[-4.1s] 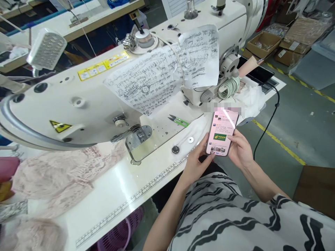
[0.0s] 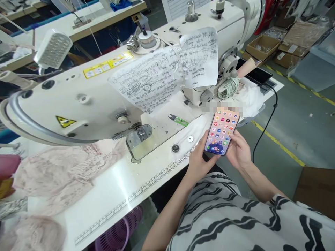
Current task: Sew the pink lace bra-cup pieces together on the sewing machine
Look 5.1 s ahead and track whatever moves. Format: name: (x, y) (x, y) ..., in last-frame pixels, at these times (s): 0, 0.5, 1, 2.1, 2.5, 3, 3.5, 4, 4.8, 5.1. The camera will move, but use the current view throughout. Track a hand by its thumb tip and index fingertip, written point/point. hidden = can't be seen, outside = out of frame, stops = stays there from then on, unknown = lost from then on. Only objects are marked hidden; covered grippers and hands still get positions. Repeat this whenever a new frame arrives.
smartphone: (221, 131) (221, 131) (222, 132) (222, 132) (226, 131) (227, 130) (227, 118) (230, 105) stops
left hand: (219, 156)/(206, 131) (219, 155)/(206, 130) (219, 156)/(208, 131) (217, 155)/(207, 131) (230, 153)/(211, 127) (235, 149)/(212, 121) (226, 134)/(218, 108) (222, 121)/(219, 101) (223, 121)/(218, 100) (222, 121)/(221, 100)
right hand: (228, 133)/(226, 127) (226, 133)/(225, 126) (222, 135)/(224, 126) (229, 130)/(226, 125) (237, 129)/(229, 124) (236, 129)/(229, 124) (237, 126)/(230, 128) (254, 114)/(255, 105) (241, 105)/(242, 88) (248, 105)/(245, 94)

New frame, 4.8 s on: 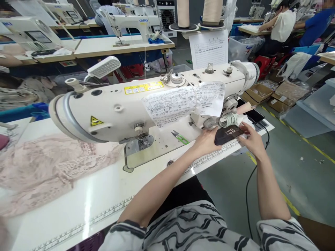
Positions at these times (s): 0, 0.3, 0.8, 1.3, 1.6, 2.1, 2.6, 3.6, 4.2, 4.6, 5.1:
empty silver bobbin: (188, 158) (188, 158) (188, 158) (186, 159) (187, 159) (189, 154) (186, 154) (221, 79) (167, 72) (163, 71) (162, 73)
bobbin wound with pale thread: (176, 75) (176, 75) (176, 75) (176, 75) (176, 75) hidden hidden (187, 147) (185, 146) (169, 135) (194, 161)
pale sewing thread: hidden hidden hidden hidden hidden hidden hidden hidden (199, 130) (190, 119) (220, 125)
left hand: (221, 147)/(220, 128) (220, 147)/(222, 129) (205, 181)/(210, 172) (167, 171)/(168, 165) (169, 165)/(169, 157) (181, 74)/(175, 73) (183, 81)/(173, 79) (194, 150)/(186, 156) (187, 148)/(182, 154) (170, 135)/(168, 147) (198, 165)/(192, 166)
right hand: (238, 137)/(241, 123) (244, 138)/(243, 128) (234, 145)/(230, 140) (189, 160)/(187, 157) (187, 161)/(186, 157) (188, 156)/(189, 153) (189, 155)/(186, 151) (217, 97)/(215, 79) (173, 81)/(175, 77) (174, 82)/(175, 77) (227, 84)/(231, 76)

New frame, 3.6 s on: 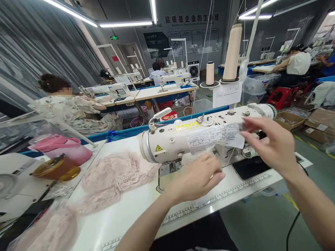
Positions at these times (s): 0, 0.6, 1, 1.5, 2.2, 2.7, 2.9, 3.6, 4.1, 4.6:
empty silver bobbin: (243, 126) (203, 117) stops
bobbin wound with pale thread: (219, 172) (218, 170) (208, 161) (226, 184) (209, 165) (205, 161) (203, 161) (202, 160) (209, 161) (217, 149)
pale sewing thread: hidden (228, 158) (221, 149) (245, 156) (217, 149) (218, 141) (209, 138) (211, 142) (216, 141) (219, 133)
left hand: (225, 174)/(218, 179) (220, 171)/(216, 176) (210, 160)/(207, 169) (230, 187)/(224, 188) (211, 166)/(205, 173) (207, 161)/(203, 168) (206, 160)/(202, 169) (206, 159)/(202, 169) (215, 159)/(209, 172) (220, 146)/(222, 159)
right hand: (241, 135)/(238, 124) (206, 121)/(206, 118) (207, 122)/(207, 117) (248, 123)/(250, 117) (203, 123)/(206, 125) (211, 116)/(213, 117) (212, 121)/(215, 123) (208, 121)/(210, 123) (212, 121)/(214, 124) (215, 117)/(217, 121)

